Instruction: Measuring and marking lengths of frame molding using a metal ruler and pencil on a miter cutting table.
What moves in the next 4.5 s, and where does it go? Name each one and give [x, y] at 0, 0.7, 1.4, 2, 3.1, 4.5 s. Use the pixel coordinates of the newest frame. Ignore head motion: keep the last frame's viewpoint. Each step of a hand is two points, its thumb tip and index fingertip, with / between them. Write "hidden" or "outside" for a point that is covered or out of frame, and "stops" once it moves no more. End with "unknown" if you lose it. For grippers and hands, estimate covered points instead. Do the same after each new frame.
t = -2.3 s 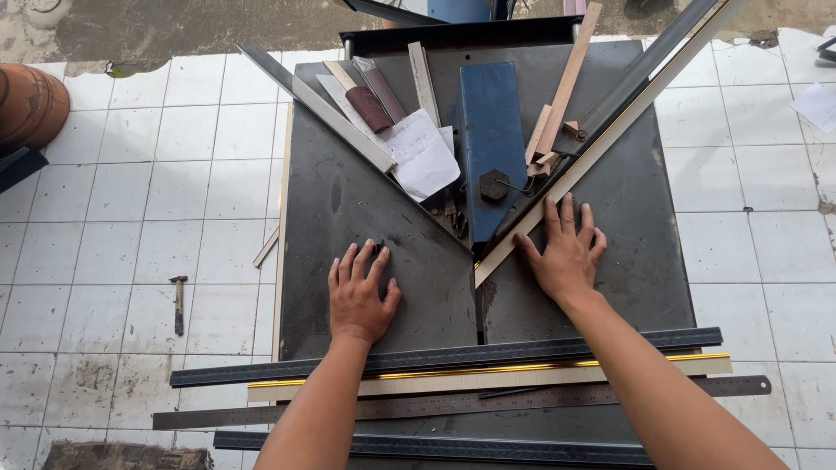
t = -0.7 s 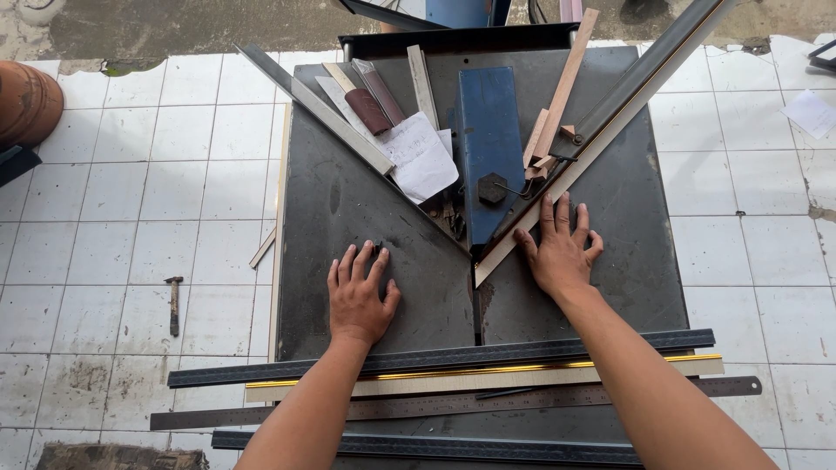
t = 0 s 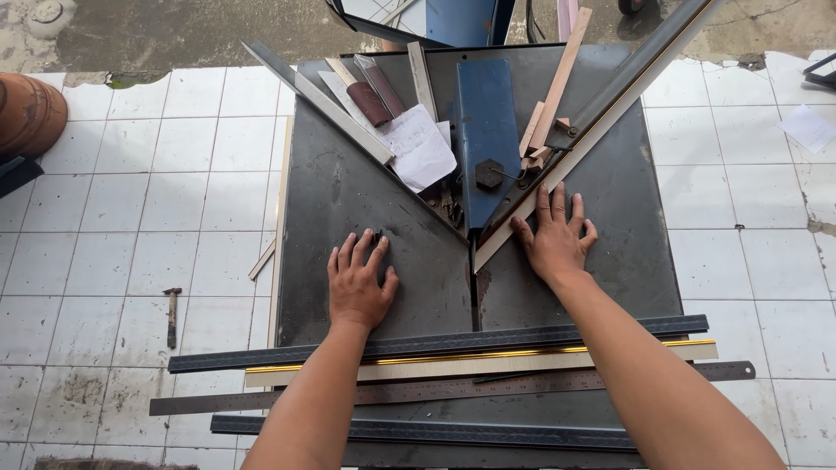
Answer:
right hand: [516, 217]/[542, 188] [508, 242]/[508, 225] [512, 241]/[508, 235] [519, 218]/[533, 192] [513, 222]/[529, 194] [509, 242]/[500, 225]

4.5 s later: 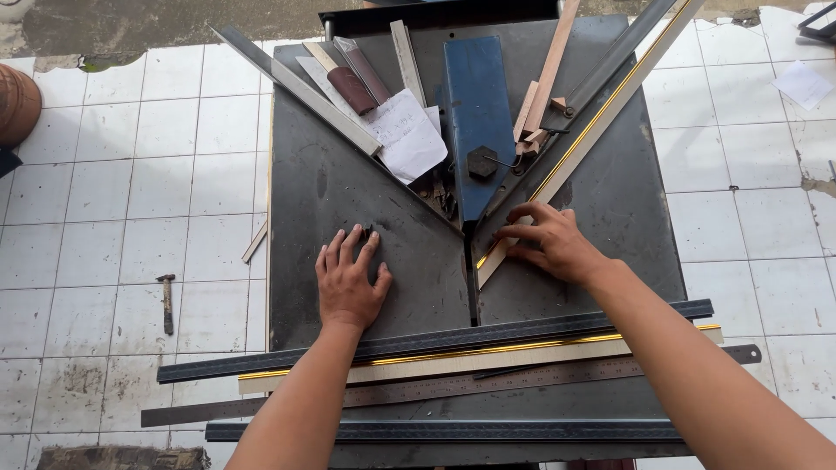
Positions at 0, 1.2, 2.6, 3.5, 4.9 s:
cream frame molding strip with gold trim: [594, 132] [594, 120] [584, 97] [595, 112] [600, 100]
left hand: [382, 268]/[377, 237] [382, 268]/[377, 238] [377, 241]/[372, 211] [381, 264]/[376, 234] [382, 256]/[377, 225]
right hand: [507, 248]/[498, 230] [506, 215]/[529, 182] [497, 193]/[520, 155] [502, 214]/[526, 178] [501, 208]/[527, 172]

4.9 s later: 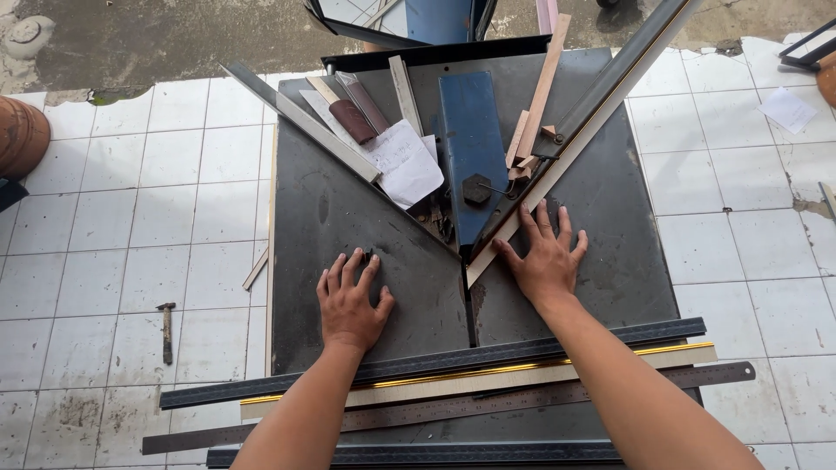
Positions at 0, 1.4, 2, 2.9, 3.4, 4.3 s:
left hand: [384, 291]/[378, 260] [384, 292]/[377, 260] [384, 292]/[377, 261] [384, 293]/[378, 262] [379, 271]/[374, 240] [380, 298]/[376, 267]
right hand: [498, 241]/[521, 207] [493, 259]/[490, 249] [500, 239]/[525, 206] [497, 245]/[521, 207] [492, 221]/[516, 186] [496, 248]/[521, 212]

